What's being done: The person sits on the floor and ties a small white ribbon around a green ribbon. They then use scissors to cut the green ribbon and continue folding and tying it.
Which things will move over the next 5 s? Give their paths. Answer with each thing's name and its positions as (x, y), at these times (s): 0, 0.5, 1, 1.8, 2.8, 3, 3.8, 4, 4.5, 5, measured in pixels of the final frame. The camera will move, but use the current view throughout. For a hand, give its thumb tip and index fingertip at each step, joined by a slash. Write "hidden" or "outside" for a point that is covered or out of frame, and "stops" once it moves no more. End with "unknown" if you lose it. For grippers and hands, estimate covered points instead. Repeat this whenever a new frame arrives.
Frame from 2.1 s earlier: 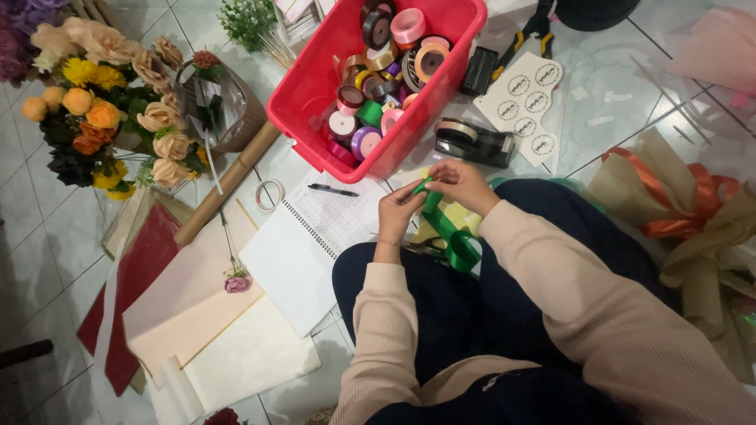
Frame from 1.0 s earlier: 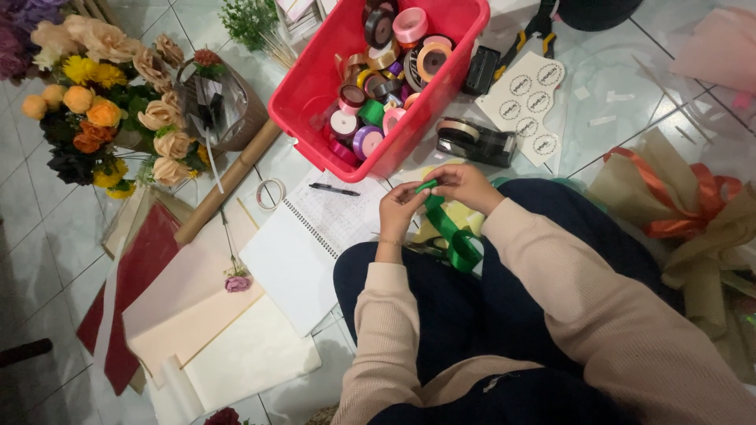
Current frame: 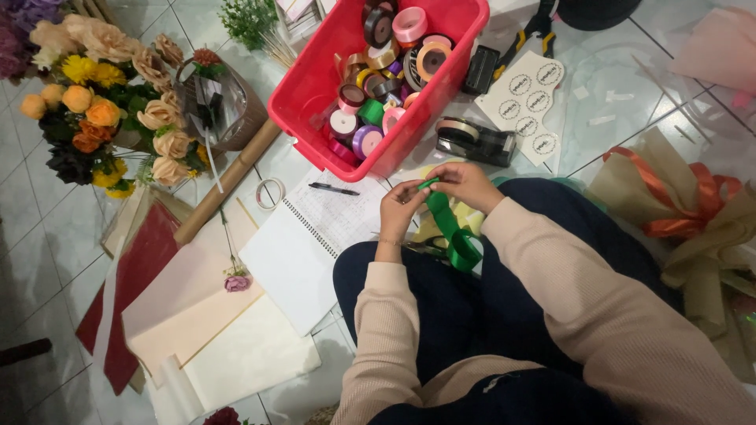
right hand: (429, 190)/(426, 175) (428, 190)/(424, 175) (439, 180)/(439, 160) (437, 178)/(430, 166) (430, 191)/(428, 173) stops

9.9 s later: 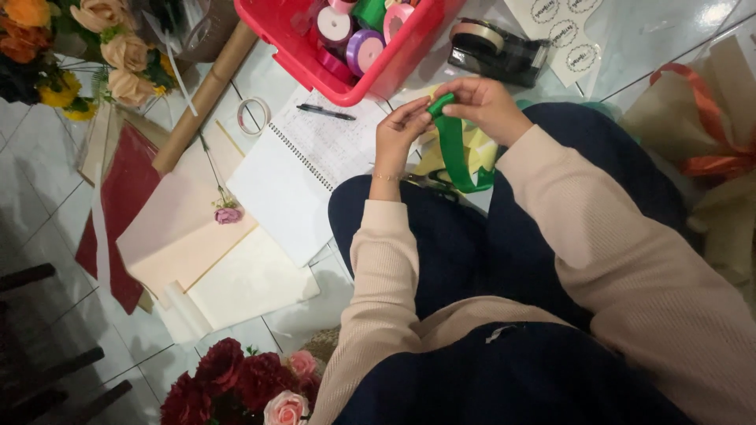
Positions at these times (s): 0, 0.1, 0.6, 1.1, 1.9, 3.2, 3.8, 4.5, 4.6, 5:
green satin ribbon: (452, 145) (454, 148) (454, 156) (458, 145) (462, 147) (467, 149) (452, 146) stops
left hand: (428, 121)/(426, 103) (436, 131)/(429, 101) (450, 161)/(453, 123) (445, 153)/(434, 113) (447, 147)/(444, 120) (448, 153)/(443, 125) (438, 120)/(430, 109) stops
right hand: (447, 115)/(438, 95) (447, 121)/(439, 96) (449, 136)/(441, 119) (441, 132)/(441, 127) (440, 135)/(445, 130) (440, 139)/(450, 116) (441, 116)/(441, 95) (443, 119)/(442, 103) (442, 120)/(440, 102) (439, 125)/(438, 102)

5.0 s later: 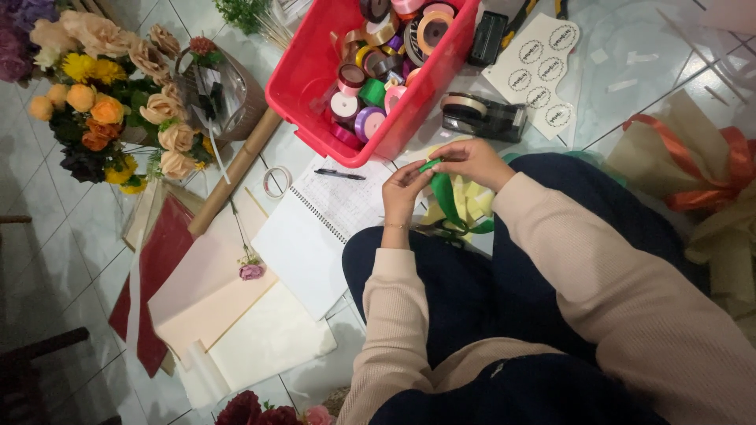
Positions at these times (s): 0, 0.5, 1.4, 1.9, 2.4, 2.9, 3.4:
left hand: (431, 172)/(422, 161) (432, 172)/(427, 165) (431, 177)/(421, 164) (422, 176)/(408, 161) (423, 176)/(415, 166) (425, 177)/(417, 165) (439, 197)/(434, 160)

